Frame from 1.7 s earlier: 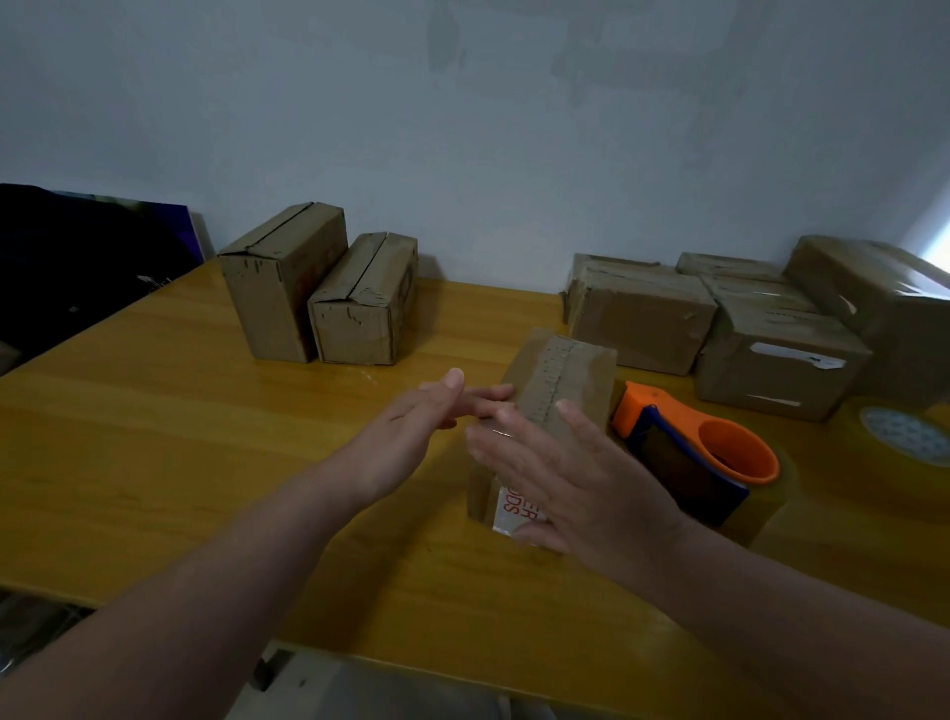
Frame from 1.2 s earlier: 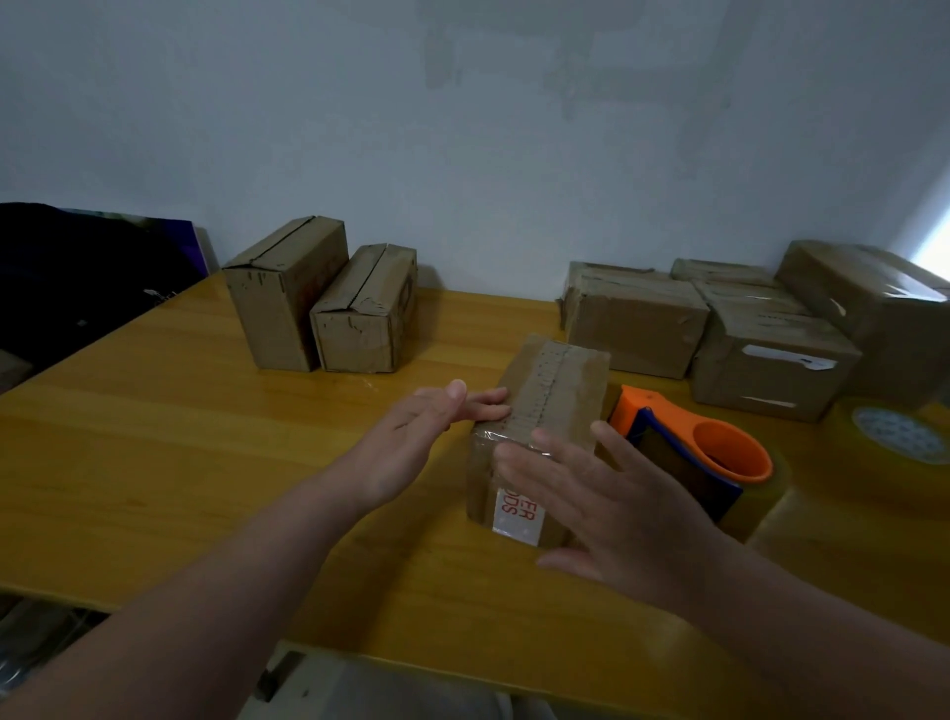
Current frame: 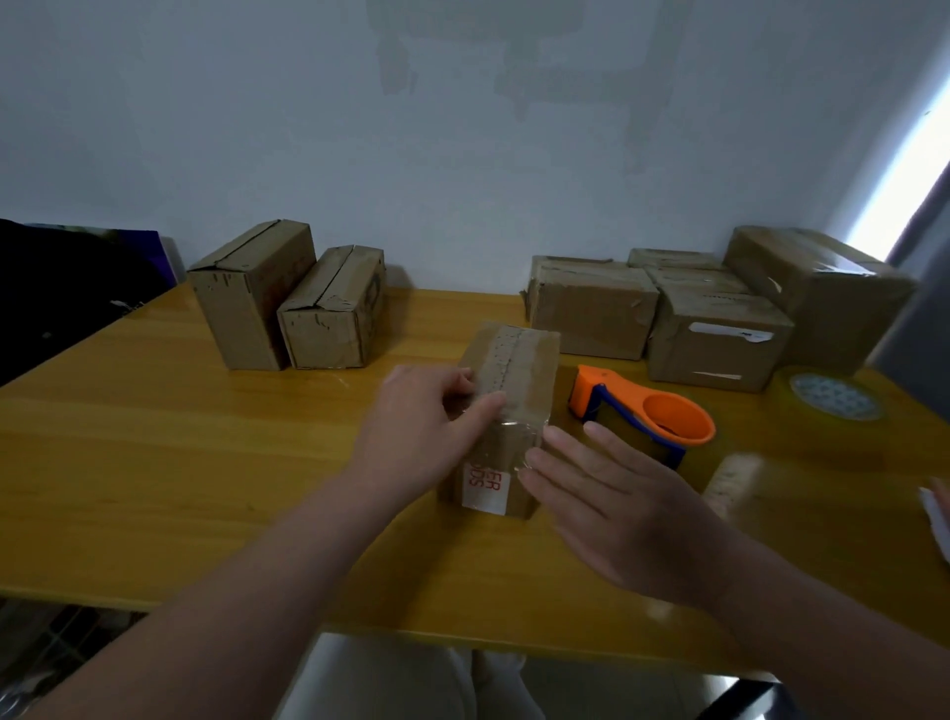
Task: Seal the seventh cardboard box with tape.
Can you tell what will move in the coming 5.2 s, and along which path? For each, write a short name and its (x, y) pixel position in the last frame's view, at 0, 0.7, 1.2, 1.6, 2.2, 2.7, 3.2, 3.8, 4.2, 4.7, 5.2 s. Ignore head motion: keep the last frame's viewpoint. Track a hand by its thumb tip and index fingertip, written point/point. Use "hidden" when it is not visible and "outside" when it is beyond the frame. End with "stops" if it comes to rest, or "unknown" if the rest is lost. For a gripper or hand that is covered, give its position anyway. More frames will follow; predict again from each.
cardboard box with red and white printed tape: (503, 416) (487, 424) (483, 416) (485, 401) (499, 408) (498, 413) (490, 422) stops
orange and blue tape dispenser: (647, 420) (640, 420) (633, 414) (634, 415) (636, 406) (650, 415) (630, 385) (637, 416) (689, 439) (652, 468) (637, 474)
left hand: (505, 393)/(485, 390) (498, 424)/(482, 363) (440, 381)/(497, 333) (524, 423)/(529, 363) (488, 431)/(514, 367) (502, 438)/(516, 365) (511, 310)/(523, 353) (427, 347)/(428, 354) (424, 371)/(416, 389) (434, 396)/(428, 413) (430, 401)/(431, 420)
right hand: (553, 509)/(524, 465) (648, 446)/(641, 392) (609, 428)/(623, 382) (600, 441)/(626, 382) (611, 400)/(650, 351) (643, 434)/(673, 367) (636, 414)/(652, 305) (645, 437)/(630, 321) (690, 452)/(666, 350) (664, 496)/(635, 397) (646, 501)/(633, 402)

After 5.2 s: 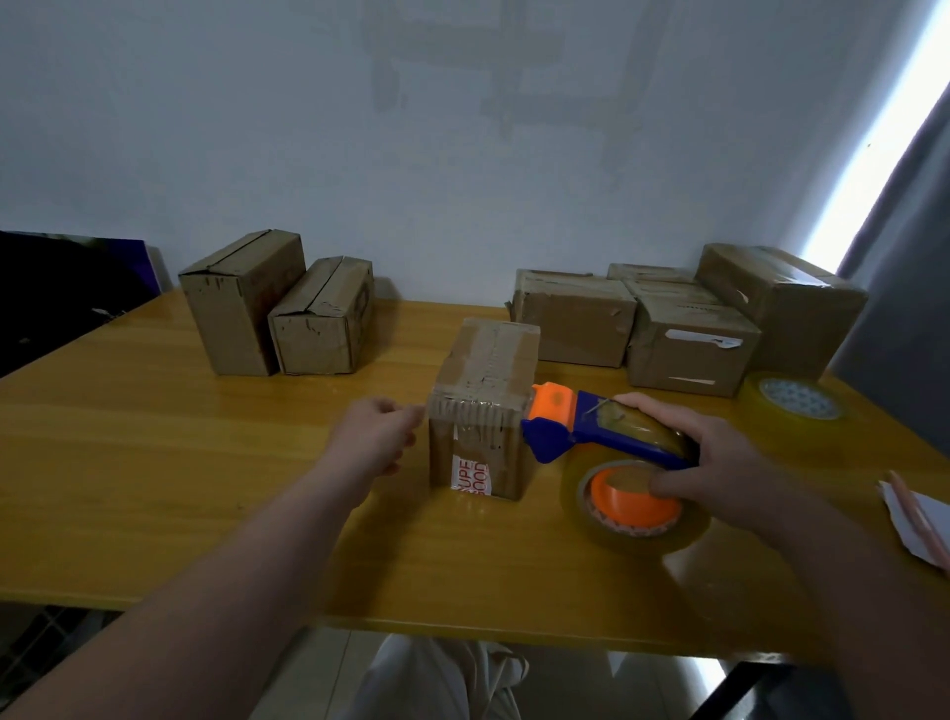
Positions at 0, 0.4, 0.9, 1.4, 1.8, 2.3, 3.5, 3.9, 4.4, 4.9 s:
cardboard box with red and white printed tape: (484, 407) (464, 400) (443, 396) (450, 380) (459, 390) (472, 394) (467, 393) (466, 395) (465, 396) (460, 390)
orange and blue tape dispenser: (620, 460) (589, 457) (556, 451) (560, 455) (579, 451) (591, 480) (581, 470) (582, 486) (598, 400) (600, 433)
left hand: (422, 398)/(422, 417) (396, 349)/(429, 377) (390, 350)/(392, 346) (453, 435)/(484, 362) (454, 415)/(493, 360) (454, 406)/(489, 358) (457, 393)/(494, 357) (460, 387)/(495, 354) (462, 392)/(489, 358) (443, 369)/(458, 357)
right hand: (629, 487)/(615, 392) (593, 477)/(584, 385) (564, 475)/(554, 382) (571, 483)/(555, 385) (589, 483)/(574, 379) (586, 482)/(557, 404) (562, 446)/(545, 423) (547, 462)/(558, 462) (591, 402)/(605, 347) (583, 427)/(599, 374)

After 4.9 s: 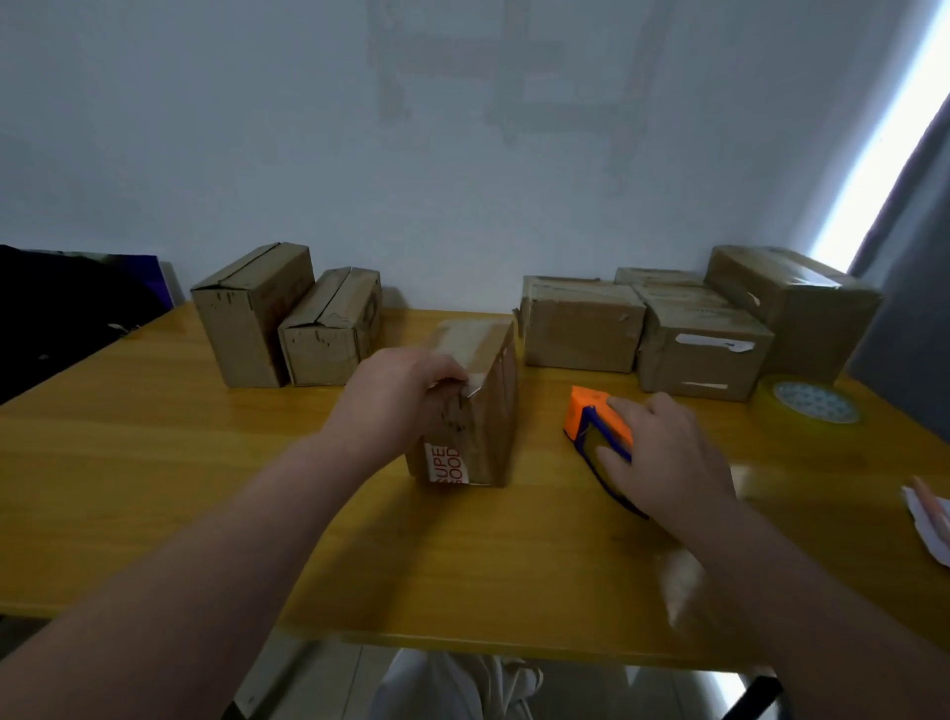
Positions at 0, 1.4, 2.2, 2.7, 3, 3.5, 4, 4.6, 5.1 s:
cardboard box with red and white printed tape: (469, 401) (454, 483) (454, 475) (455, 472) (456, 471) (455, 477) (457, 478) (458, 472) (455, 480)
orange and blue tape dispenser: (612, 441) (592, 449) stops
left hand: (451, 379)/(467, 367) (503, 359)/(511, 345) (488, 358)/(453, 290) (487, 364)/(455, 331) (484, 358)/(466, 322) (479, 351)/(469, 363) (478, 349)/(468, 372) (454, 351)/(477, 362) (441, 345)/(462, 374)
right hand: (594, 435)/(609, 381) (524, 393)/(520, 348) (513, 345)/(535, 321) (503, 311)/(515, 342) (502, 318)/(502, 345) (460, 294)/(470, 337) (462, 313)/(490, 346) (531, 295)/(473, 332) (480, 359)/(447, 337)

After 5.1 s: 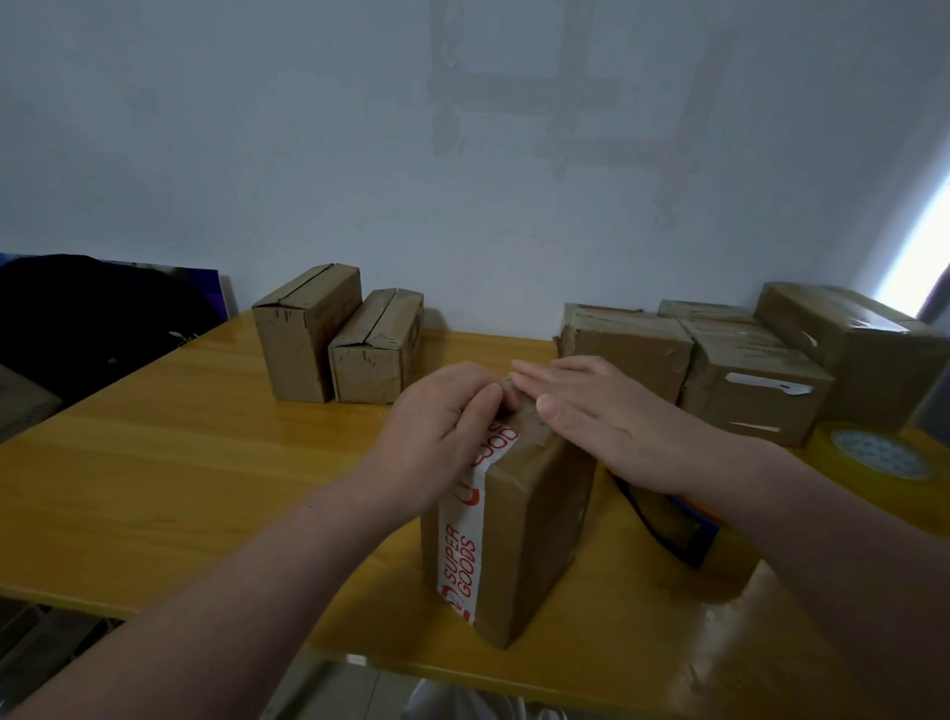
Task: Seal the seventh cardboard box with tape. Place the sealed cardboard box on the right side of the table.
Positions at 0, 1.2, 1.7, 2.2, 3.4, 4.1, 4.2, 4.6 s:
cardboard box with red and white printed tape: (506, 517) (530, 529) (529, 516) (539, 467) (613, 373) (624, 371) stops
long cardboard box with black drawing: (377, 346) (377, 346) (377, 346) (377, 346) (377, 346) (388, 331) (397, 337) (458, 400)
left hand: (501, 381)/(516, 408) (500, 386)/(515, 409) (524, 393)/(499, 341) (493, 466)/(475, 373) (470, 369)/(467, 342) (408, 352)/(388, 340) (414, 357)/(394, 342) (445, 435)/(434, 376)
right hand: (539, 396)/(501, 369) (556, 495)/(611, 398) (587, 413)/(605, 370) (558, 458)/(556, 386) (583, 378)/(562, 342) (523, 386)/(520, 366) (523, 384)/(521, 369) (532, 427)/(531, 387)

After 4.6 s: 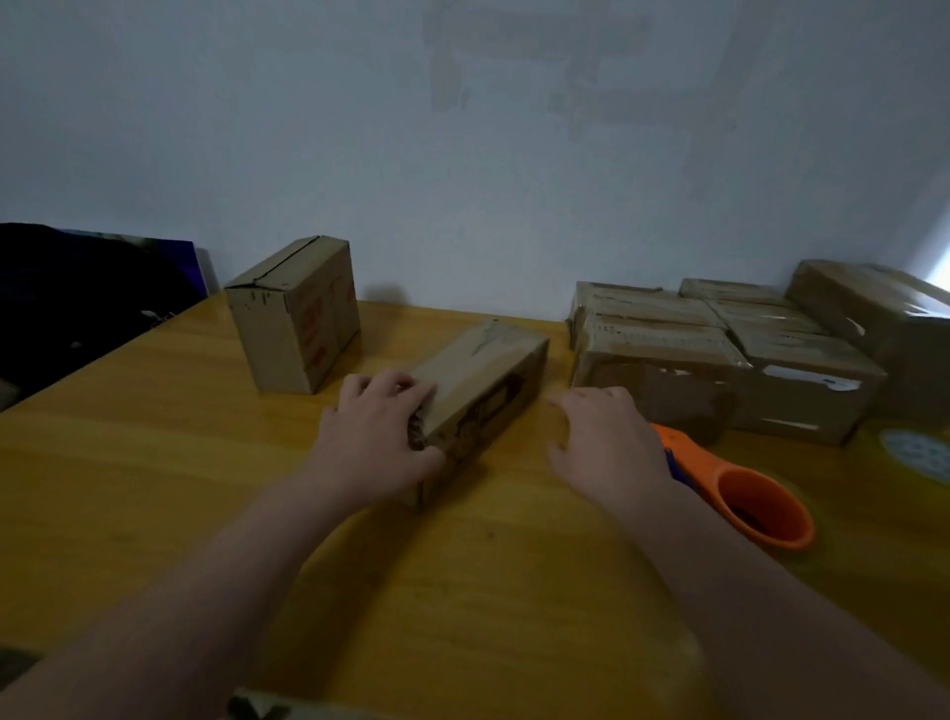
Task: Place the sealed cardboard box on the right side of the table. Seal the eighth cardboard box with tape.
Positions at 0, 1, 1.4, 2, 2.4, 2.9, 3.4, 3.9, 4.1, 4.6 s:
orange and blue tape dispenser: (738, 499) (691, 428) (634, 399) (608, 416) (622, 417) (624, 421) (643, 422) (567, 427) (553, 425) (550, 429)
long cardboard box with black drawing: (463, 404) (489, 504) (558, 558) (574, 565) (564, 571) (564, 571) (564, 571) (564, 571) (564, 571) (557, 583)
left hand: (448, 444)/(434, 372) (487, 515)/(473, 399) (516, 565)/(540, 426) (553, 580)/(543, 442) (540, 508)/(530, 428) (503, 397)/(512, 410) (445, 387)/(453, 396) (379, 432)/(380, 439) (378, 436)/(375, 451) (406, 468)/(408, 492)
right hand: (547, 433)/(545, 385) (716, 430)/(724, 397) (633, 442)/(642, 309) (619, 457)/(593, 333) (654, 460)/(615, 333) (644, 462)/(624, 337) (658, 454)/(594, 329) (555, 431)/(484, 356) (533, 424)/(456, 363) (517, 424)/(444, 373)

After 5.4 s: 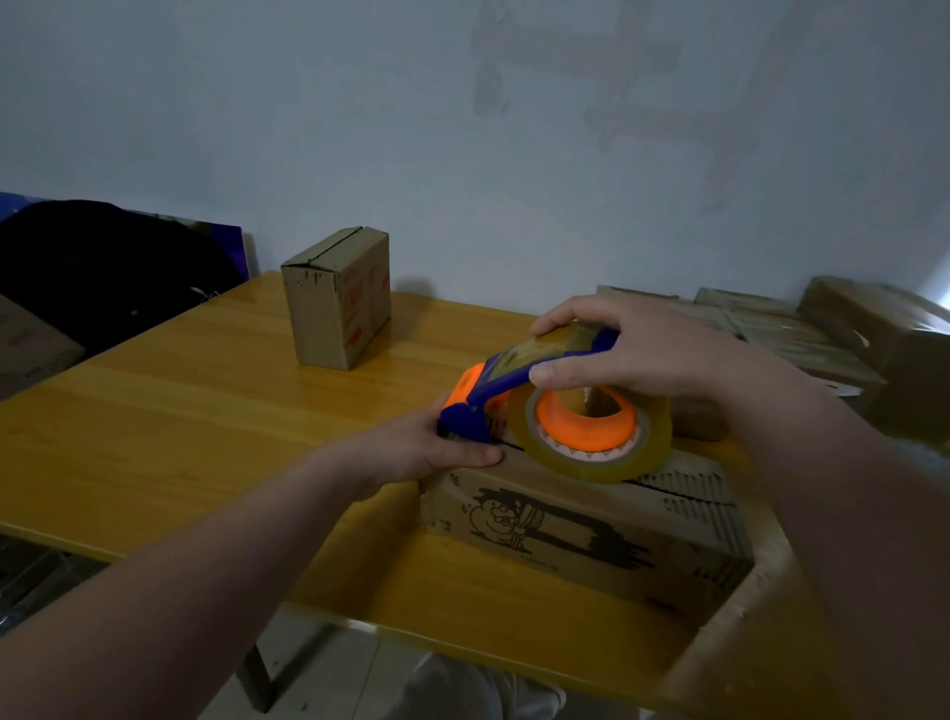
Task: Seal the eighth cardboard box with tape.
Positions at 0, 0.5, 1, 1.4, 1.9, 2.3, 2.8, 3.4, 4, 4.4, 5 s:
orange and blue tape dispenser: (572, 401) (698, 424) (705, 435) (589, 405) (699, 434) (699, 442) (693, 440) (628, 421) (682, 454) (672, 484) (657, 510)
long cardboard box with black drawing: (579, 526) (594, 518) (595, 520) (505, 490) (507, 485) (522, 484) (515, 481) (473, 452) (479, 442) (469, 435) (481, 430)
left hand: (512, 461)/(510, 409) (520, 457)/(498, 389) (561, 519)/(578, 420) (460, 479)/(486, 412) (462, 483)/(484, 393) (482, 492)/(452, 364) (533, 502)/(505, 388) (517, 482)/(513, 389) (500, 460)/(498, 373) (584, 502)/(555, 394) (542, 479)/(545, 400)
right hand: (525, 374)/(519, 330) (681, 413)/(643, 343) (688, 425)/(653, 356) (569, 390)/(547, 324) (692, 433)/(647, 356) (704, 430)/(653, 365) (688, 425)/(641, 365) (622, 407)/(592, 346) (670, 450)/(642, 376) (683, 521)/(671, 428) (653, 536)/(659, 453)

